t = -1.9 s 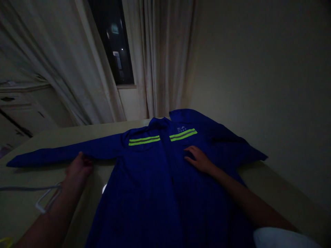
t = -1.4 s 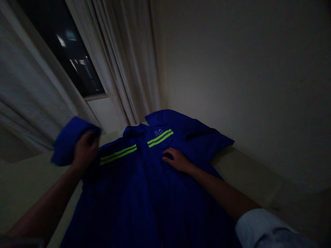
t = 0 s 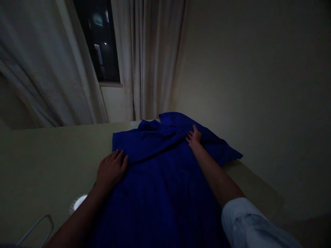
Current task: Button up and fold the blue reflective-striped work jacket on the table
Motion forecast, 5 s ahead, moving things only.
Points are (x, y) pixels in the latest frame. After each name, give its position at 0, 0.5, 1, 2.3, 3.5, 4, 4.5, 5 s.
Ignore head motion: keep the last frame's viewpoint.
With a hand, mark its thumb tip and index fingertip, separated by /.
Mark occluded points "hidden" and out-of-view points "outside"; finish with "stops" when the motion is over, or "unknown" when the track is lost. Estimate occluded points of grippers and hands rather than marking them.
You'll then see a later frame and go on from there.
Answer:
blue work jacket with reflective stripes: (163, 183) (162, 179) hidden (164, 185) (171, 198) (164, 205) (170, 200) (151, 159)
left hand: (127, 157)/(123, 151) (126, 160)/(124, 150) (125, 163)/(126, 151) (123, 160)/(123, 152) outside/(113, 231) unknown
right hand: (186, 126)/(190, 125) (169, 127)/(169, 120) unknown

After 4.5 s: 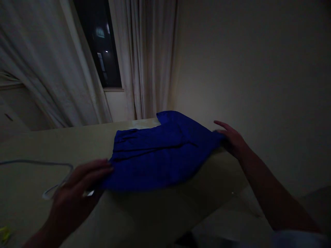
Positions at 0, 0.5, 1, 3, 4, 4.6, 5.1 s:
blue work jacket with reflective stripes: (158, 165) (148, 147) (164, 188) hidden hidden hidden hidden
folded blue work trousers: (186, 123) (186, 123) (186, 123) (188, 127) (135, 158) (75, 134) (67, 136)
left hand: (109, 165)/(112, 153) (114, 158)/(106, 154) (102, 194)/(98, 185) (193, 137)/(187, 139) (155, 186)/(163, 165) (74, 150)/(77, 142) (111, 133)/(112, 135)
right hand: (215, 129)/(213, 122) (183, 152)/(179, 149) (212, 167)/(212, 162) (205, 138)/(207, 139) (185, 162)/(184, 147) (119, 140)/(124, 127) (174, 160)/(170, 153)

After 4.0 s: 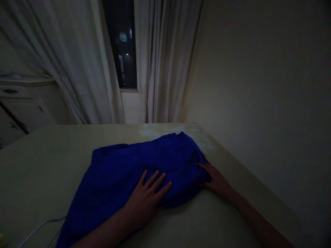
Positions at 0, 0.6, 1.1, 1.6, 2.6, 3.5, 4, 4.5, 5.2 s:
blue work jacket with reflective stripes: hidden hidden hidden hidden (155, 195) (175, 190) (169, 184) (167, 182) (175, 179)
folded blue work trousers: (142, 176) (87, 136) (79, 139) (100, 138) (86, 144) stops
left hand: (161, 210)/(172, 185) (84, 151)/(89, 143) (121, 138)/(122, 139) (119, 139)/(118, 141) (122, 162)/(119, 163) unknown
right hand: (197, 183)/(197, 163) (128, 146)/(135, 132) (184, 178)/(181, 169) (185, 180)/(181, 168) (191, 170)/(191, 156) (242, 177)/(232, 172) (151, 148)/(152, 146) (243, 152)/(248, 155) (229, 157)/(232, 157)

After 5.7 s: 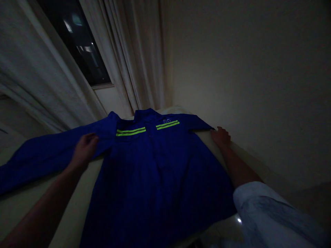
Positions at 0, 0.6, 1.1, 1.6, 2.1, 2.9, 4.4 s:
blue work jacket with reflective stripes: (158, 169) (155, 170) (154, 174) (155, 176) (158, 163) (162, 163) (162, 167)
left hand: (102, 135)/(102, 135) (148, 229)/(150, 198) (148, 234)/(151, 202) (151, 244)/(157, 213) (142, 141)/(143, 141) (142, 133)/(143, 127) (143, 133)/(143, 127)
right hand: (211, 130)/(217, 128) outside/(157, 228) outside/(186, 247) (170, 235)/(165, 212) (150, 130)/(146, 127) (145, 127)/(146, 126) (146, 125)/(145, 125)

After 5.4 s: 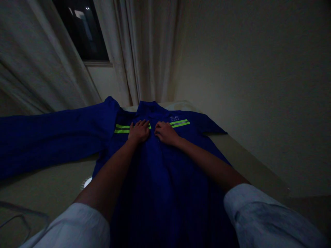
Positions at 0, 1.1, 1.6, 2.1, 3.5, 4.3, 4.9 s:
blue work jacket with reflective stripes: (160, 172) (160, 168) (157, 160) (158, 157) (158, 162) (159, 167) (158, 167)
left hand: (148, 128)/(149, 121) (177, 202)/(183, 178) (176, 203)/(182, 178) (174, 188)/(180, 178) (175, 201)/(181, 177) (122, 130)/(127, 128) (89, 142)/(91, 141)
right hand: (156, 134)/(155, 135) (214, 124)/(215, 126) (203, 117)/(212, 115) (153, 108)/(156, 102) (191, 111)/(190, 105) (180, 128)/(179, 127) (183, 128)/(183, 126)

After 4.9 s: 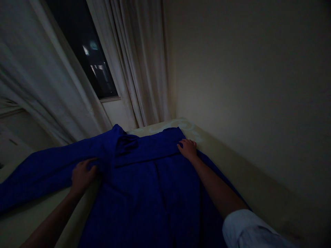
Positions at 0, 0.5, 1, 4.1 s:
blue work jacket with reflective stripes: (158, 186) hidden hidden (198, 186)
right hand: (178, 143)/(179, 142) (178, 144)/(178, 143) (178, 144)/(178, 143) outside/(173, 225)

